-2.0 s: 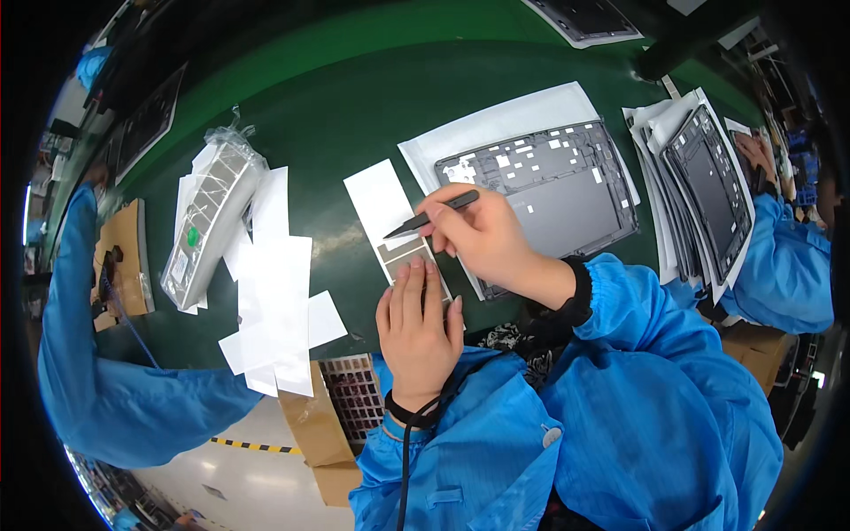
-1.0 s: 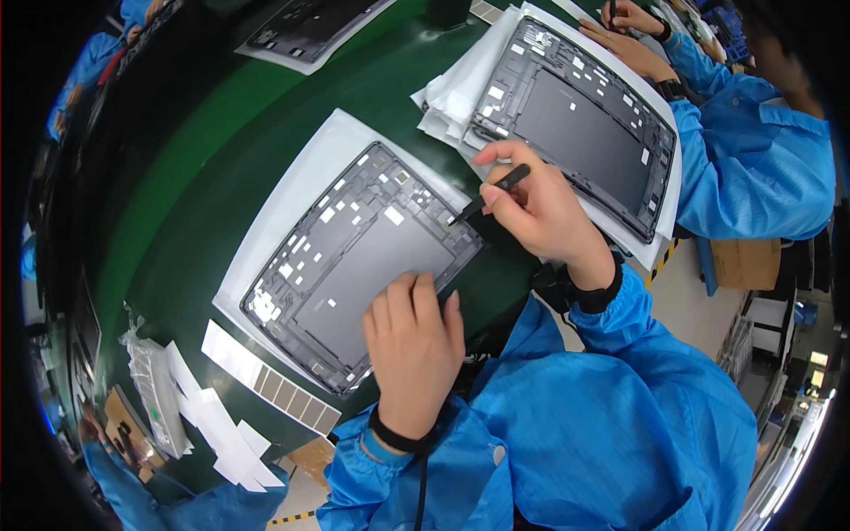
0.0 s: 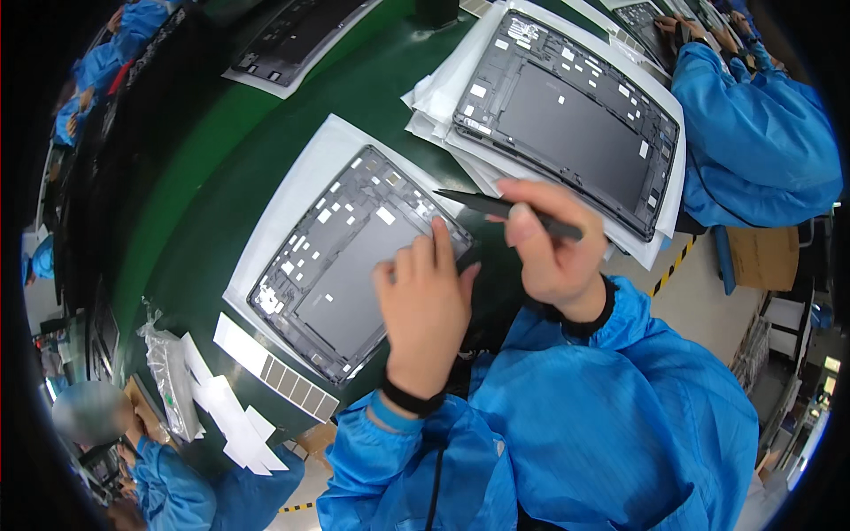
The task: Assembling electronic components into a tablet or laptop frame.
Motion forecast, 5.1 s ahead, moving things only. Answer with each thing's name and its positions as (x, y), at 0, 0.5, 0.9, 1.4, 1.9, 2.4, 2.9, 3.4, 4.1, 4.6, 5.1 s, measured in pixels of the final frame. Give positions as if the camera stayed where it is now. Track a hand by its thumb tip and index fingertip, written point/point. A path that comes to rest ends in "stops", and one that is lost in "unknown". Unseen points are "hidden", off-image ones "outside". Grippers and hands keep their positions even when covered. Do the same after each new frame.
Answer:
black tweezers: (507, 211) (457, 216) (458, 208) (462, 204) (464, 208) (467, 212) (449, 220) (456, 192) (293, 318) (295, 330) (295, 331)
gray tablet frame on white sheet: (356, 263) (355, 264) (350, 257) (167, 205) (162, 190) (147, 224) stops
gray tablet frame on white sheet: (295, 37) (295, 37) (295, 37) (295, 37) (295, 37) (295, 37) (249, 69) (347, 240) (338, 250) stops
white strip of gray adhesive pads: (274, 369) (274, 369) (274, 369) (274, 369) (274, 369) (274, 369) (274, 369) (226, 317) (266, 367) (253, 366) (253, 366)
left hand: (459, 264)/(433, 225) (288, 331)/(280, 344) (280, 324)/(282, 339) (105, 274)/(112, 274) (162, 207)/(160, 201) (235, 121)/(220, 147) (174, 141)/(193, 143) (272, 344)/(253, 328) (326, 377)/(304, 359) (335, 378)/(322, 363) (335, 379)/(322, 364)
right hand: (509, 206)/(505, 179) (466, 247)/(443, 226) (468, 241)/(446, 217) (470, 257)/(458, 230) (474, 257)/(459, 234) (475, 257)/(461, 235) (464, 266)/(449, 243) (472, 239)/(449, 211) (280, 324)/(287, 325) (281, 332)/(292, 330) (283, 336)/(288, 339)

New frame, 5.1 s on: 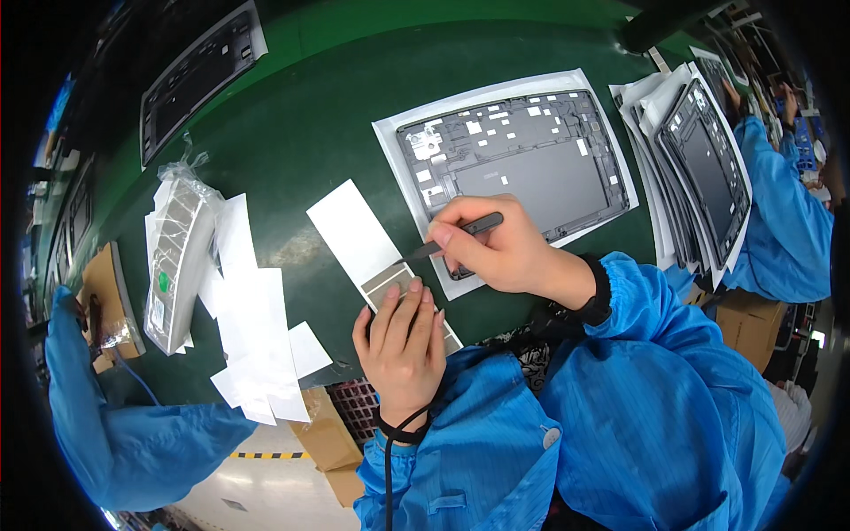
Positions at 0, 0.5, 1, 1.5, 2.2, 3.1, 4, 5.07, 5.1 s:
black tweezers: (454, 236) (505, 220) (497, 227) (495, 225) (554, 208) (432, 243) (466, 154) (427, 223) (424, 224)
left hand: (433, 315)/(428, 293) (425, 319)/(420, 294) (447, 302)/(435, 279) (448, 296)/(434, 277) (456, 291)/(430, 246) (442, 327)/(425, 291) (420, 221)/(401, 203) (416, 309)/(368, 274) (416, 309)/(371, 273)
right hand: (434, 237)/(432, 244) (496, 203)/(474, 197) (488, 220)/(473, 219) (485, 217)/(470, 219) (558, 186)/(541, 198) (424, 243)/(413, 243) (462, 145)/(448, 148) (414, 230)/(413, 231) (414, 230)/(413, 232)

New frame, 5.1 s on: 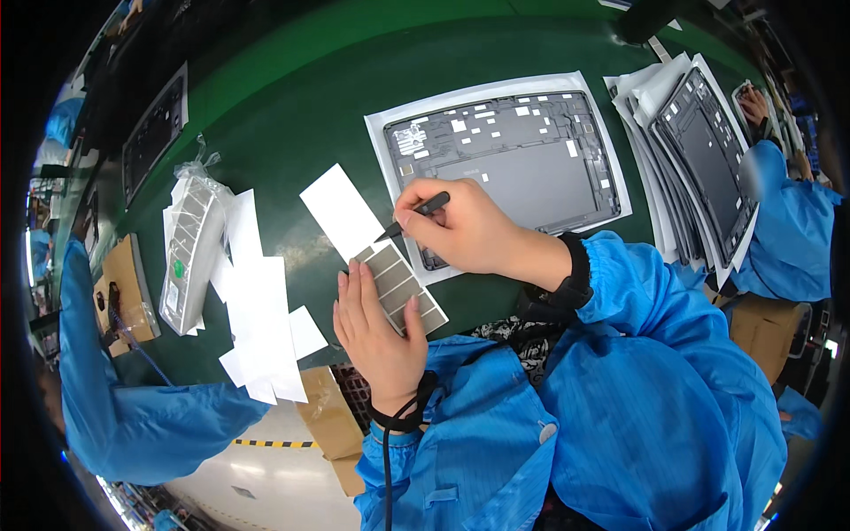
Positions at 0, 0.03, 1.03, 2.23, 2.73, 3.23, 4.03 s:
black tweezers: (412, 218) (410, 219) (634, 185) (637, 189) (649, 197) (602, 183) (605, 184)
gray tablet frame on white sheet: (505, 169) (505, 169) (505, 169) (505, 169) (505, 169) (496, 168) outside
left hand: (407, 300)/(361, 266) (408, 300)/(364, 265) (416, 293)/(405, 252) (595, 234)/(590, 189) (592, 235)/(591, 189) (371, 180)/(347, 190) outside
right hand: (399, 225)/(399, 226) (400, 224)/(400, 227) (637, 178)/(633, 160) (631, 185)/(627, 181) (638, 184)/(633, 166) (596, 206)/(598, 183) (598, 211)/(602, 192)

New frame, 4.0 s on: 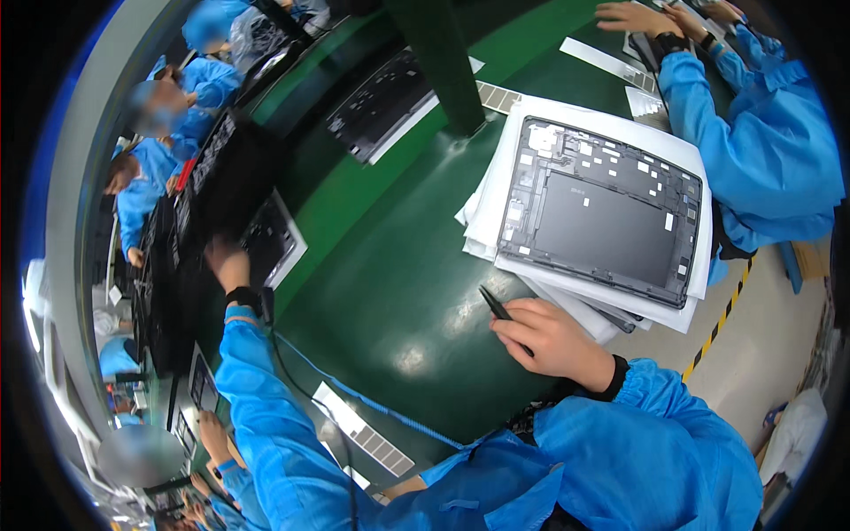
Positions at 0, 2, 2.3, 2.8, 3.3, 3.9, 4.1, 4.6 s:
black tweezers: (502, 313) (514, 307) (510, 317) (540, 320) (566, 335) (393, 434) (391, 434) (392, 424)
gray tablet frame on white sheet: (270, 243) (288, 243) hidden hidden hidden hidden hidden hidden
gray tablet frame on white sheet: (388, 102) (376, 127) (335, 125) (402, 348) (425, 366) stops
left hand: (231, 240)/(226, 237) (337, 160)/(337, 158) (289, 180)/(290, 175) (326, 406)/(333, 394) (384, 451)/(358, 435) (419, 460)/(403, 443) unknown
right hand: (506, 340)/(498, 326) (513, 330)/(507, 315) (511, 341)/(505, 326) (521, 334)/(509, 298) (548, 330)/(536, 314) (388, 440)/(390, 437) (386, 439)/(386, 434) (386, 430)/(377, 421)

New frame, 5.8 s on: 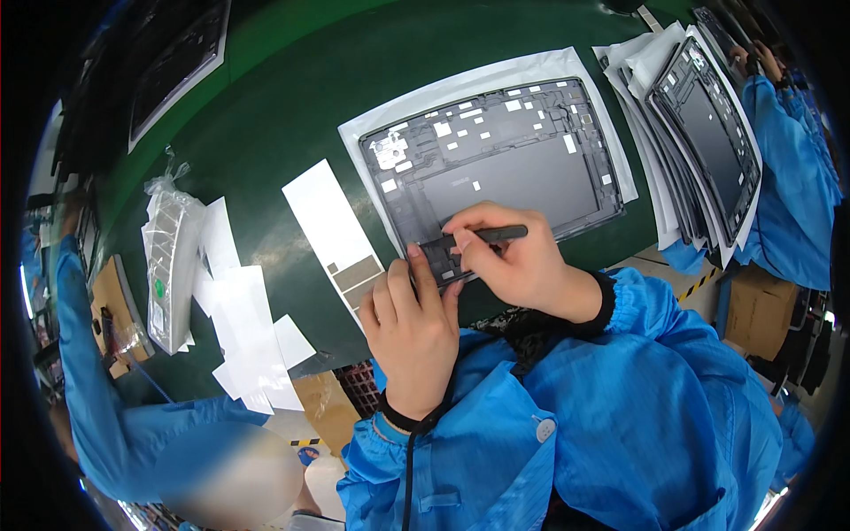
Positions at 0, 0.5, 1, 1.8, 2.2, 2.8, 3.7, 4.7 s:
black tweezers: (475, 238) (385, 241) (382, 245) (441, 170) (441, 171) (396, 236) (404, 223) (402, 225)
left hand: (450, 285)/(413, 249) (413, 310)/(386, 276) unknown
right hand: (459, 240)/(451, 233) (371, 251)/(370, 247) (369, 250)/(363, 243) (432, 171)/(421, 171) (430, 175)/(422, 173) (382, 243)/(380, 239) (393, 227)/(389, 229) (390, 228)/(383, 226)

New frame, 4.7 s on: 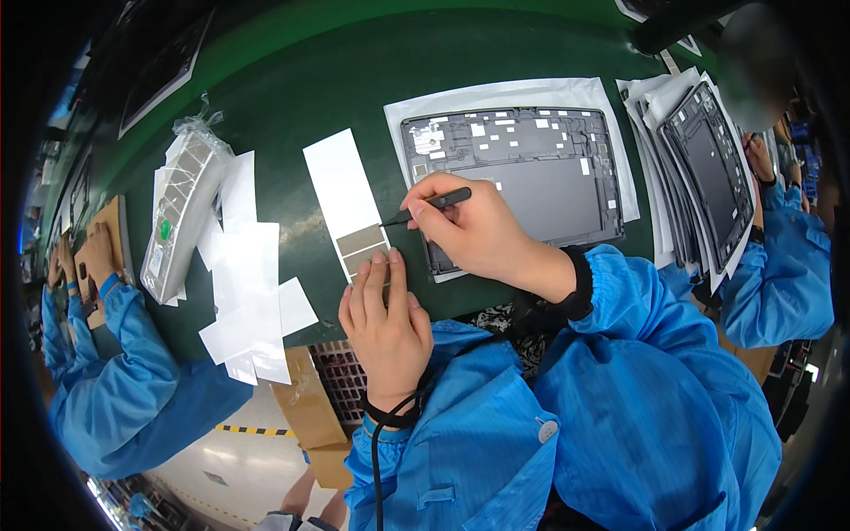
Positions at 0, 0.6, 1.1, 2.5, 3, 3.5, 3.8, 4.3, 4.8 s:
black tweezers: (426, 208) (615, 178) (637, 208) (675, 231) (617, 184) (619, 198) (611, 188) (605, 185) (617, 189)
gray tablet frame on white sheet: (513, 182) (513, 182) (513, 182) (513, 182) (518, 182) (446, 104) (292, 23) (298, 1) hidden
right hand: (415, 209)/(407, 207) (611, 174)/(624, 147) (633, 204)/(644, 179) (663, 221)/(665, 206) (608, 205)/(614, 179) (615, 213)/(618, 197) (604, 217)/(609, 197) (599, 223)/(605, 198) (609, 227)/(620, 204)

